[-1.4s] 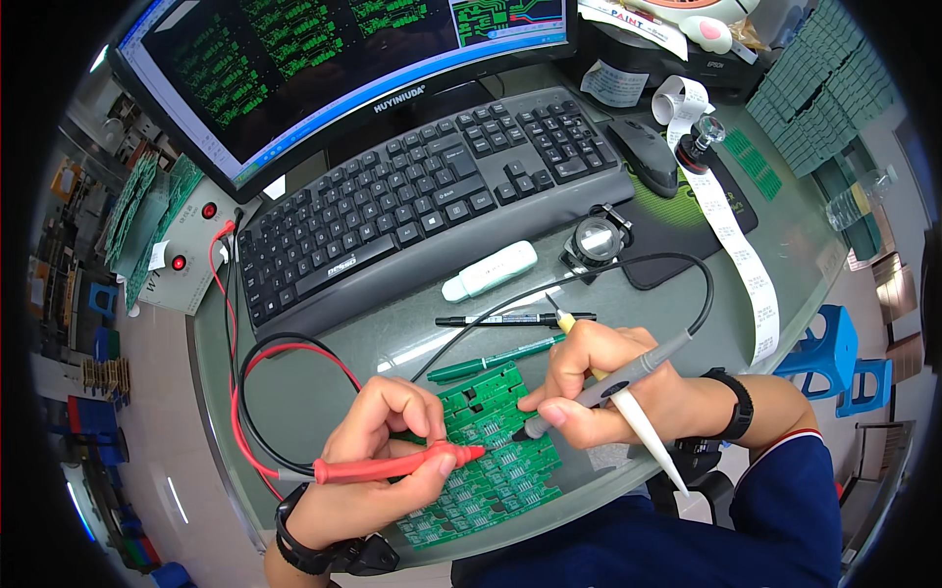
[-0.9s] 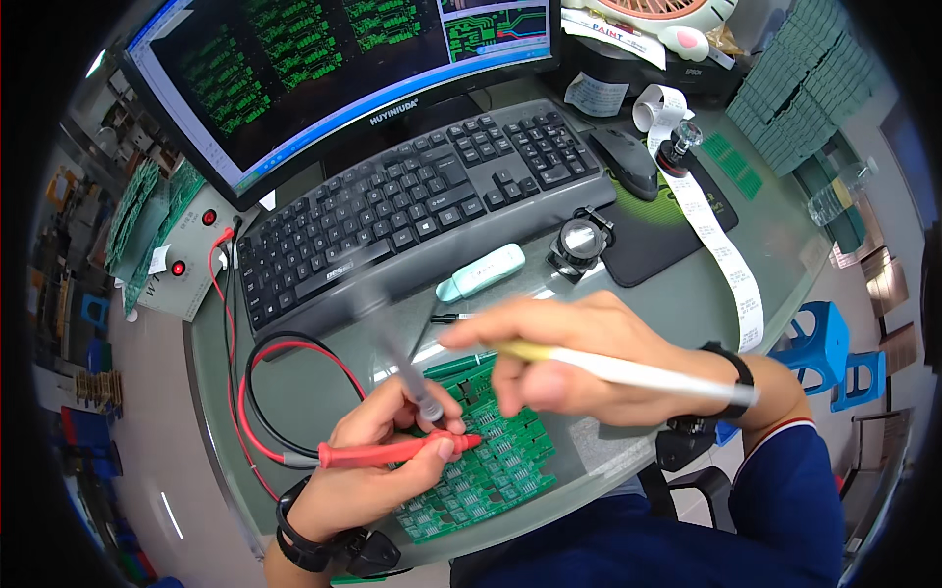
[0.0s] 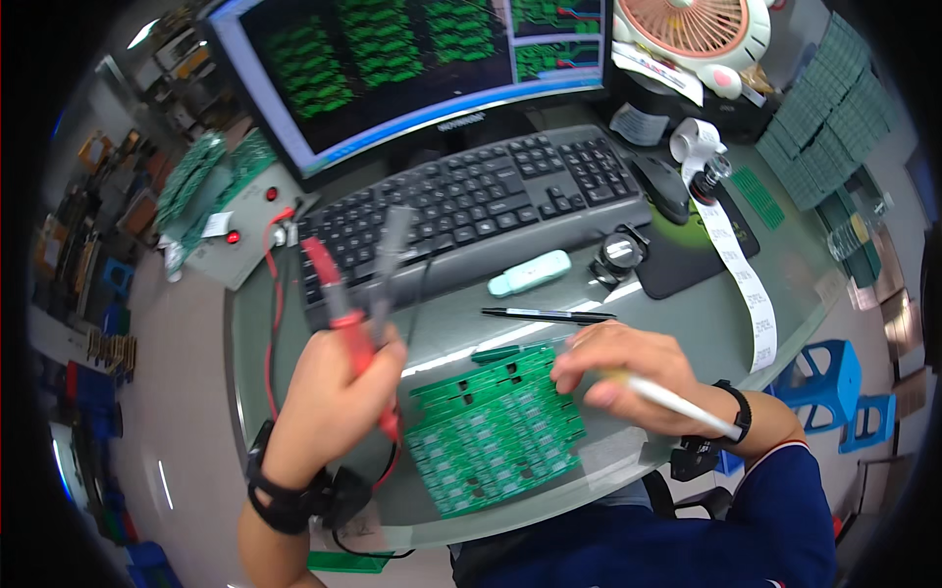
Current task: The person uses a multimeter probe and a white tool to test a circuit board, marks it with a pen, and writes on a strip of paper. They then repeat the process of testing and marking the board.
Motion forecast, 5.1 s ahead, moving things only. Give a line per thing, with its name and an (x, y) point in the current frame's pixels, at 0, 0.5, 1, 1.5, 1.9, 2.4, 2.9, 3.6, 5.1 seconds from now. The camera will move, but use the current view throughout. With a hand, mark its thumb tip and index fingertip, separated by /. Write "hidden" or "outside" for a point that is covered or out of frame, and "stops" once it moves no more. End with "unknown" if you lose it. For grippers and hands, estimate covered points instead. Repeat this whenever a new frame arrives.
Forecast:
red multimeter probe: (350, 331) (482, 346) (491, 354) (491, 356) (491, 356) (492, 355) (353, 404) (405, 442) (423, 496)
grey multimeter probe: (384, 287) (499, 324) (500, 333) (497, 335) (497, 336) (498, 335) (355, 333) (367, 408) (441, 455)
white pen-shaped tool with yellowish tip: (662, 395) (520, 521) (526, 519) (523, 525) (527, 526) (527, 528) (613, 476) (667, 357) (647, 442)
left hand: (400, 352)/(392, 379) (441, 344)/(427, 347) (442, 351)/(432, 360) (440, 356)/(431, 361) (441, 358)/(429, 362) (438, 360)/(429, 362) (384, 382)/(393, 414) (398, 420)/(474, 435) (481, 502)/(510, 514)
right hand: (583, 400)/(568, 378) (465, 518)/(437, 514) (476, 512)/(452, 514) (477, 515)/(454, 525) (479, 513)/(456, 524) (479, 514)/(456, 523) (551, 495)/(534, 475) (636, 359)/(567, 339) (576, 444)/(597, 429)

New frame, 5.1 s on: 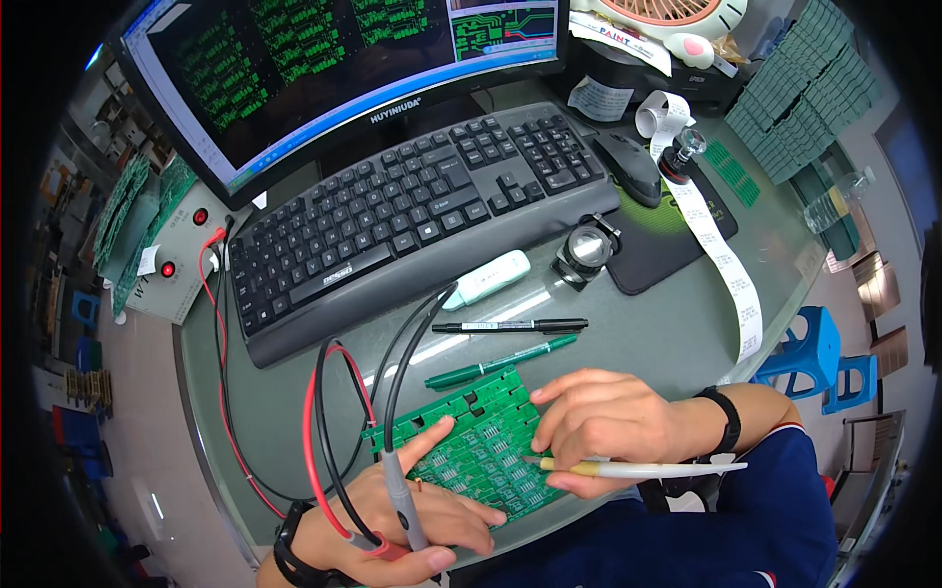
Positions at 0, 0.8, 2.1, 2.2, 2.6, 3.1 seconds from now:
red multimeter probe: (391, 553) (405, 566) stops
grey multimeter probe: (403, 507) (422, 530) (421, 518) stops
white pen-shaped tool with yellowish tip: (633, 469) (616, 492) (613, 406) stops
left hand: (453, 558)/(490, 557) (462, 565)/(475, 557) (465, 557)/(471, 557) (464, 555)/(477, 553) (473, 555)/(472, 554) (473, 554)/(473, 554)
right hand: (552, 477)/(574, 461) (538, 481)/(554, 467) (534, 448)/(558, 428) stops

